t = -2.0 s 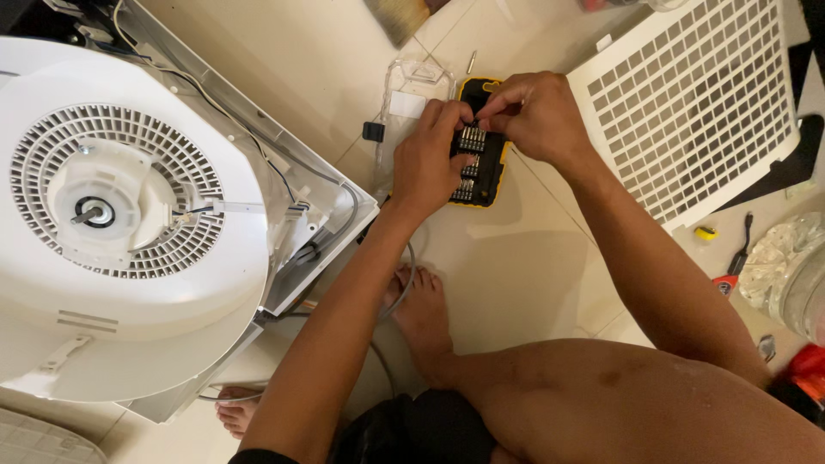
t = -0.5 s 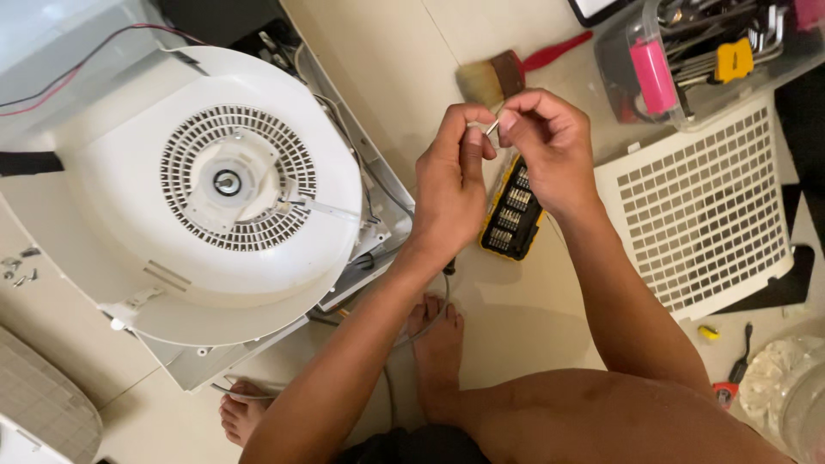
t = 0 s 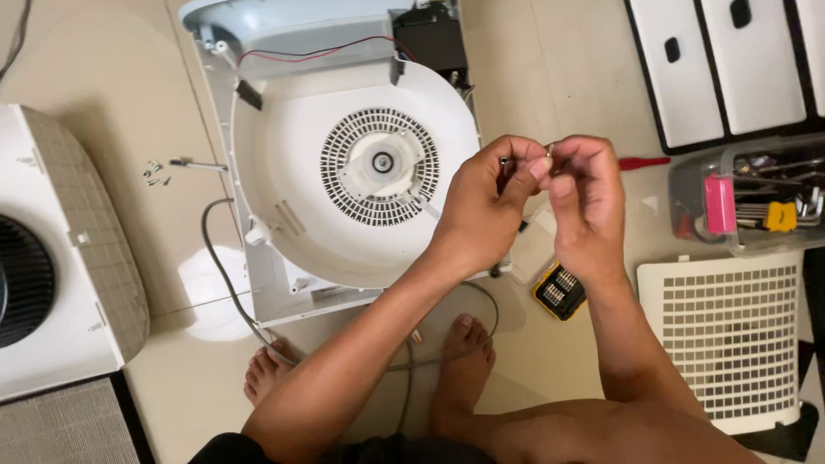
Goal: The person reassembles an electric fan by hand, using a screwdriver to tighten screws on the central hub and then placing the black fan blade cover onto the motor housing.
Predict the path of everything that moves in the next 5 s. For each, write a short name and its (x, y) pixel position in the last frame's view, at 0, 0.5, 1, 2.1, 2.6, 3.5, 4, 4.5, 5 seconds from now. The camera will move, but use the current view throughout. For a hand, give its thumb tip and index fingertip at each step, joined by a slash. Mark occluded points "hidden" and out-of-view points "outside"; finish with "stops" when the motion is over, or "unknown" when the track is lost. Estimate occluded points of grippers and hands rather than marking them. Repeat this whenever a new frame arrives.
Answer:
yellow and black screwdriver: hidden (439, 195) (426, 198) (454, 215) (459, 231) (512, 181) (479, 106) (473, 104) (463, 93)
small metal screwdriver bit: (548, 151) (355, 98) (351, 122) (383, 133) (386, 132) (412, 141) (402, 127) stops
left hand: (545, 161)/(546, 164) (359, 114)/(377, 116) (354, 134)/(376, 147) (381, 143)/(401, 143) (384, 144)/(401, 144) (462, 156)/(478, 144) (455, 114)/(476, 107) (446, 112)/(470, 105) (436, 112)/(460, 98)
right hand: (554, 171)/(554, 155) (459, 222)/(447, 202) (448, 222)/(434, 209) (477, 237)/(453, 223) (474, 260)/(475, 237) (528, 199)/(526, 178) (486, 104)/(472, 94) (486, 99)/(481, 94) (478, 84)/(473, 84)

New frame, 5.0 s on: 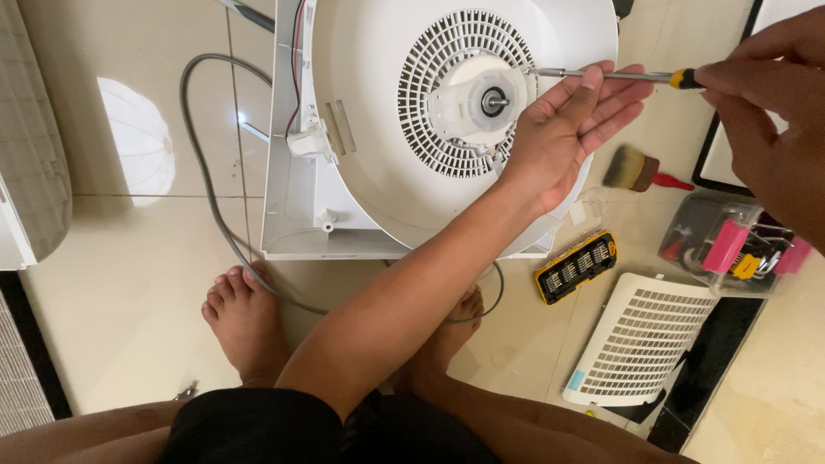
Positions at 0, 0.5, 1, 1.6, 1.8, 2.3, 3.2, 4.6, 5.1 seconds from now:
yellow and black screwdriver: (660, 77) (644, 50) (651, 49) (643, 84) (626, 84) (608, 84) (647, 92) (654, 98) (646, 111)
left hand: (590, 74)/(620, 69) (580, 63)/(623, 74) (611, 200)/(593, 193) (510, 134)/(529, 73) (512, 135)/(534, 70) (509, 138)/(531, 72) (513, 133)/(535, 73) (519, 140)/(524, 64) (417, 178)/(465, 129)
right hand: (718, 87)/(710, 84) (705, 47)/(689, 52) (678, 47)/(684, 50) (732, 104)/(712, 80) (720, 122)/(726, 114) (712, 94)/(690, 84) (701, 121)/(706, 78) (725, 125)/(697, 89) (668, 111)/(711, 113)

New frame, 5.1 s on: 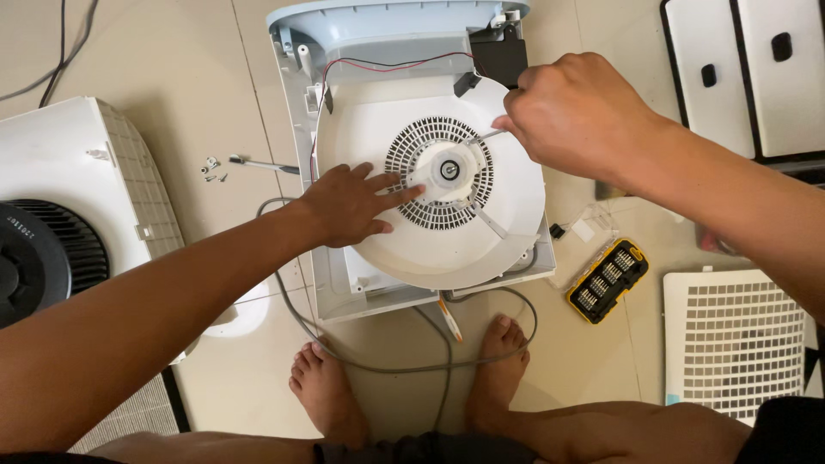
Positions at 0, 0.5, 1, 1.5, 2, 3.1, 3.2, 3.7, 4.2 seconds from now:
yellow and black screwdriver: (492, 134) (508, 122) (508, 129) (502, 130) (486, 129) (493, 132) (506, 130) (488, 135) (501, 130)
right hand: (504, 129)/(537, 120) (529, 124)/(533, 117) (539, 132)/(530, 118) (550, 122)/(529, 95) (504, 124)/(542, 109) (537, 131)/(541, 124) (541, 135)/(568, 129) (541, 127)/(541, 119) (540, 125)/(527, 117)

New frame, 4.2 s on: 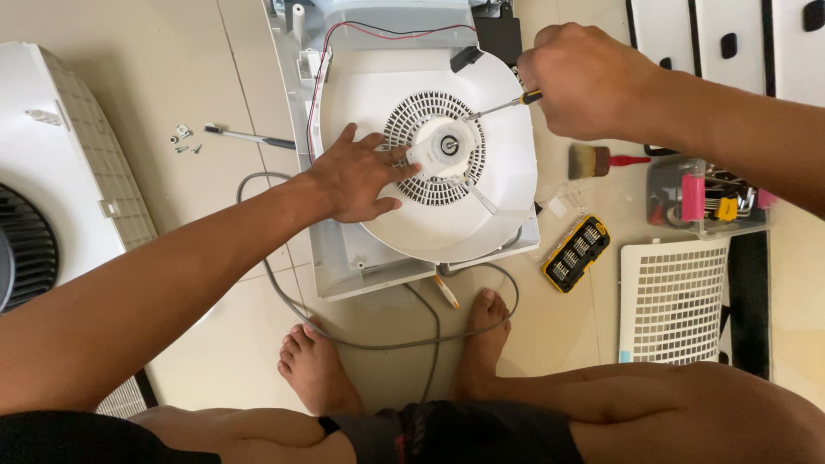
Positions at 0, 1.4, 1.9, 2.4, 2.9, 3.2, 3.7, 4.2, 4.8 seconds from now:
yellow and black screwdriver: (514, 102) (519, 103) (504, 108) (508, 111) (456, 125) (253, 117) (88, 195) (103, 200) (244, 185)
small metal screwdriver bit: hidden hidden hidden hidden (369, 69) (244, 82) outside (15, 126) (228, 107)
left hand: (394, 206)/(415, 167) (399, 205)/(420, 166) (400, 207)/(421, 168) (401, 206)/(422, 169) (365, 120)/(371, 119) (232, 80)/(264, 97) (87, 181)/(121, 200) (105, 193)/(138, 210) (250, 183)/(268, 205)
right hand: (555, 98)/(540, 90) (545, 106)/(564, 103) (562, 107)/(561, 92) (562, 113)/(568, 114) (480, 142)/(475, 160) (278, 150)/(268, 155) (219, 169)/(215, 160) (201, 147)/(206, 144) (348, 224)/(342, 218)

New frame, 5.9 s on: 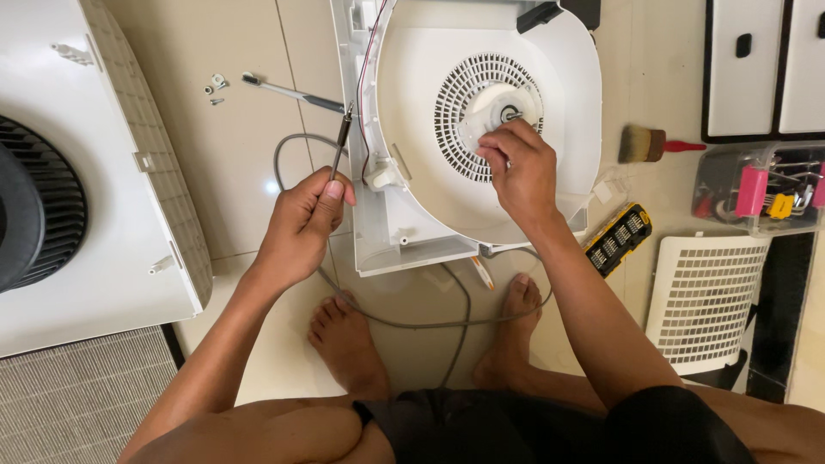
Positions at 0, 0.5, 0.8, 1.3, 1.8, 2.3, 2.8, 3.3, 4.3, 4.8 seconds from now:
yellow and black screwdriver: (334, 174) (379, 205) (598, 117) (610, 144) (582, 138) (576, 139) (567, 143) (537, 163) (546, 159) (546, 165)
left hand: (339, 183)/(348, 208) (366, 128)/(384, 160) outside/(627, 19) (556, 119)/(568, 104) (543, 130)/(566, 129) (538, 132)/(560, 128) (531, 135)/(557, 133) (445, 69)/(426, 52) (383, 167)/(378, 126) (383, 167)/(378, 130)
right hand: (483, 151)/(483, 144) (480, 164)/(473, 144) (602, 160)/(583, 150) (669, 175)/(658, 152) (650, 149)/(650, 142) (640, 150)/(635, 143) (653, 160)/(625, 149) (598, 170)/(578, 153) (592, 174)/(589, 160) (605, 186)/(588, 158)

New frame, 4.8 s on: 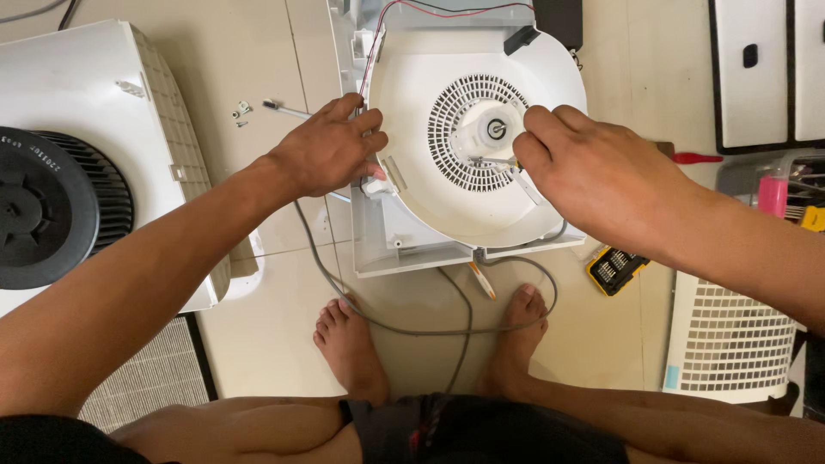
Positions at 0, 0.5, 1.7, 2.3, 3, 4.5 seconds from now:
yellow and black screwdriver: (503, 162) (497, 159) (492, 148) (484, 155) (491, 151) (481, 154)
left hand: (377, 176)/(374, 145) (380, 176)/(376, 145) (369, 160)/(366, 131) (371, 161)/(369, 132) (374, 162)/(373, 131) (378, 165)/(372, 136)
right hand: (559, 179)/(540, 154) (559, 183)/(528, 140) (546, 134)/(513, 112) (535, 141)/(516, 122) (527, 130)/(529, 124) (527, 147)/(539, 142)

